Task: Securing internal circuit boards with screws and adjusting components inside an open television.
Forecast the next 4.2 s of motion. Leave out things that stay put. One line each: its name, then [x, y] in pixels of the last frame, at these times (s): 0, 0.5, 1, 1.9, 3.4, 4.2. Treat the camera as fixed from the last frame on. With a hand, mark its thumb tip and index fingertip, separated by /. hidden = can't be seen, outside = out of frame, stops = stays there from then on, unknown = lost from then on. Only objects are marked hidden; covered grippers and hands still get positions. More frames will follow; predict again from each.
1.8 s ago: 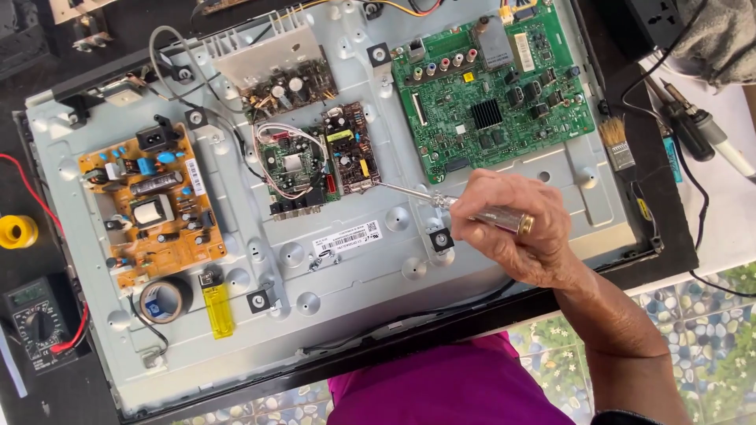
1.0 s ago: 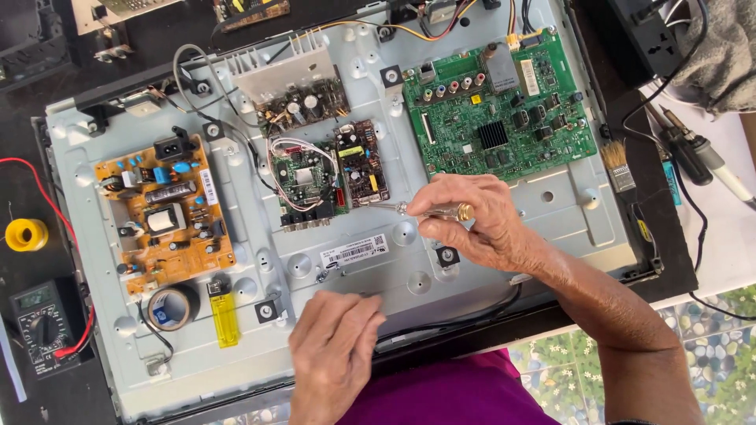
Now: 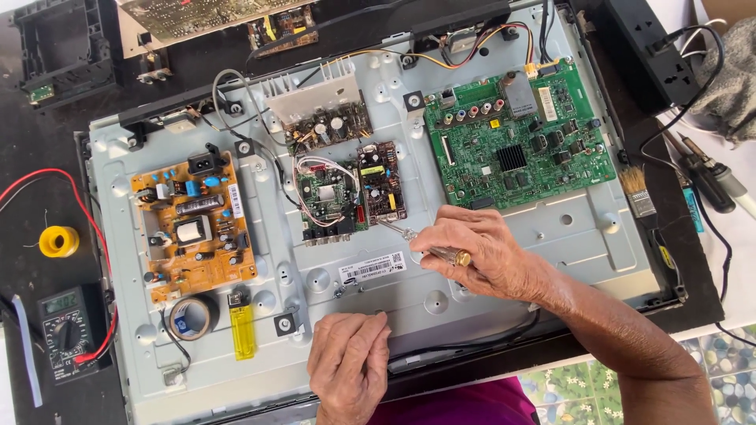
clear-handled tester screwdriver: [425, 242] [423, 246] [431, 239] [428, 245] [448, 201] [429, 213]
left hand: [389, 327]/[385, 319] [385, 318]/[381, 310] [355, 237]/[360, 221] [361, 207]/[365, 218] [274, 326]/[233, 297] [320, 239]/[311, 234]
right hand: [421, 264]/[418, 247] [422, 269]/[422, 252] [425, 259]/[425, 244] [425, 257]/[418, 247] [443, 225]/[446, 207] [424, 227]/[414, 213]

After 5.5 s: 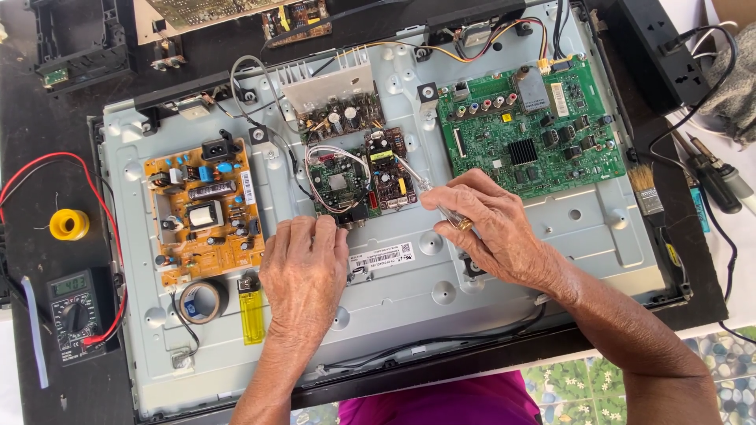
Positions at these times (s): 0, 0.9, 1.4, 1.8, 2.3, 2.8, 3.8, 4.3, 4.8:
clear-handled tester screwdriver: [433, 194] [532, 200] [596, 270] [531, 267] [514, 258] [505, 255] stops
left hand: [338, 229]/[329, 226] [333, 235]/[323, 221] [429, 341]/[432, 329] [472, 358]/[472, 351] [477, 372]/[476, 366] [478, 369]/[478, 366] [476, 370]/[477, 370] stops
right hand: [437, 223]/[423, 200] [537, 257]/[516, 215] [580, 317]/[573, 284] [515, 329]/[513, 282] [494, 313]/[498, 276] [492, 308]/[492, 273] [488, 307]/[488, 269] stops

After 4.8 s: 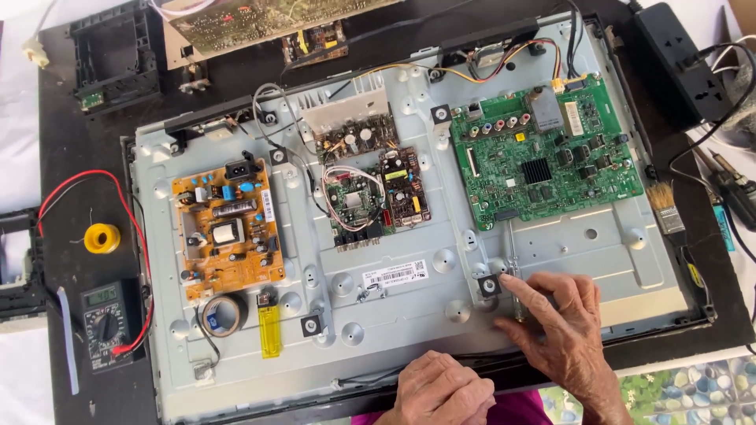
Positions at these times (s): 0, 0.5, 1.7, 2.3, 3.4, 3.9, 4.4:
clear-handled tester screwdriver: [514, 267] [508, 267] [489, 255] stops
left hand: [489, 385]/[487, 389] [483, 387]/[483, 389] [466, 382]/[463, 381] [458, 380]/[458, 384] [306, 345]/[288, 334] [321, 340]/[316, 334] [360, 313]/[354, 295]
right hand: [498, 322]/[503, 279] [492, 320]/[502, 278] [535, 301]/[554, 289] [531, 305]/[552, 295] [419, 316]/[416, 307] [388, 284]/[375, 270] [380, 281]/[367, 263]

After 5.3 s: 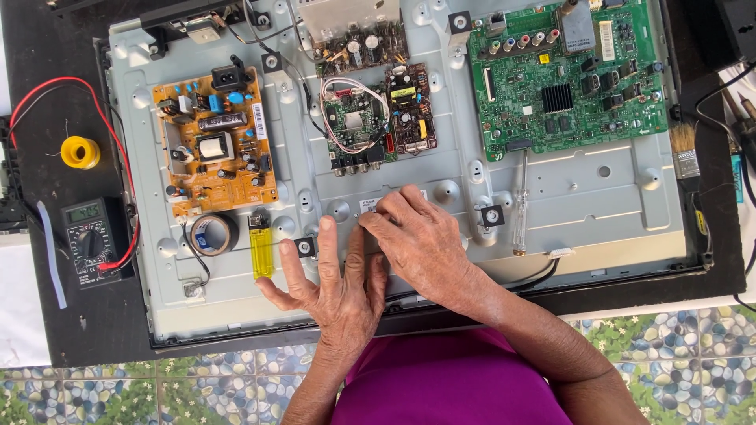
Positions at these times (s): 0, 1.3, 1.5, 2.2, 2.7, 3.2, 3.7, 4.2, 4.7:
right hand: [379, 228]/[363, 220] [402, 227]/[378, 211] [410, 227]/[390, 211] [394, 222]/[394, 215] [401, 218]/[399, 214] [397, 219]/[393, 212] [400, 218]/[392, 209] [401, 221]/[392, 208] [408, 227]/[407, 220]

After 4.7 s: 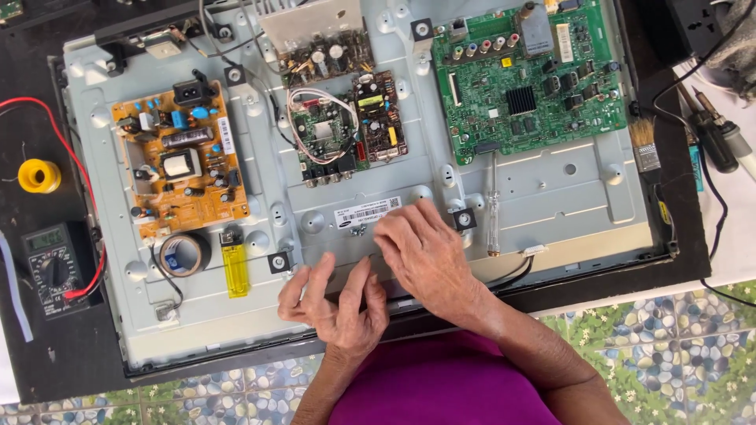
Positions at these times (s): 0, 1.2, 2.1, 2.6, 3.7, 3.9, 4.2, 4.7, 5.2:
small metal screw: hidden [451, 295] [456, 309] [436, 307] [421, 315] [411, 329] [369, 338] hidden hidden
left hand: [371, 272]/[370, 263] [445, 292]/[449, 298] [448, 305]/[449, 298] [435, 311]/[438, 307] [420, 325]/[421, 321] [413, 336]/[414, 334] [379, 341]/[383, 335] [259, 344]/[270, 330] [210, 325]/[210, 315]
right hand: [381, 237]/[378, 230] [447, 309]/[457, 295] [451, 321]/[460, 311] [443, 310]/[437, 308] [431, 318]/[429, 319] [419, 321]/[416, 323] [377, 326]/[369, 334] [204, 229]/[207, 231] [66, 108]/[67, 110]

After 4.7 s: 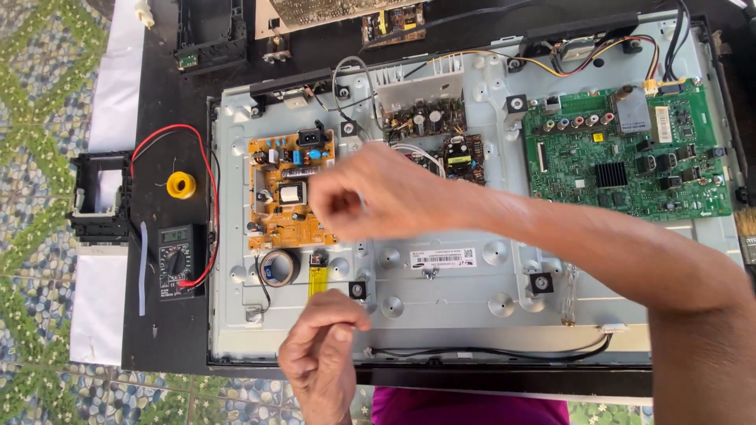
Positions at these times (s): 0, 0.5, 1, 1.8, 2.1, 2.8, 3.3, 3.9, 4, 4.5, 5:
left hand: [355, 332]/[364, 323] [306, 313]/[308, 304] [223, 174]/[215, 151] [234, 157]/[235, 133] stops
right hand: [332, 229]/[336, 231] [243, 128]/[244, 130] [252, 133]/[250, 129] [253, 132]/[248, 126] [248, 128]/[243, 129] [246, 127]/[252, 137] [241, 127]/[247, 137] [241, 124]/[243, 131] stops

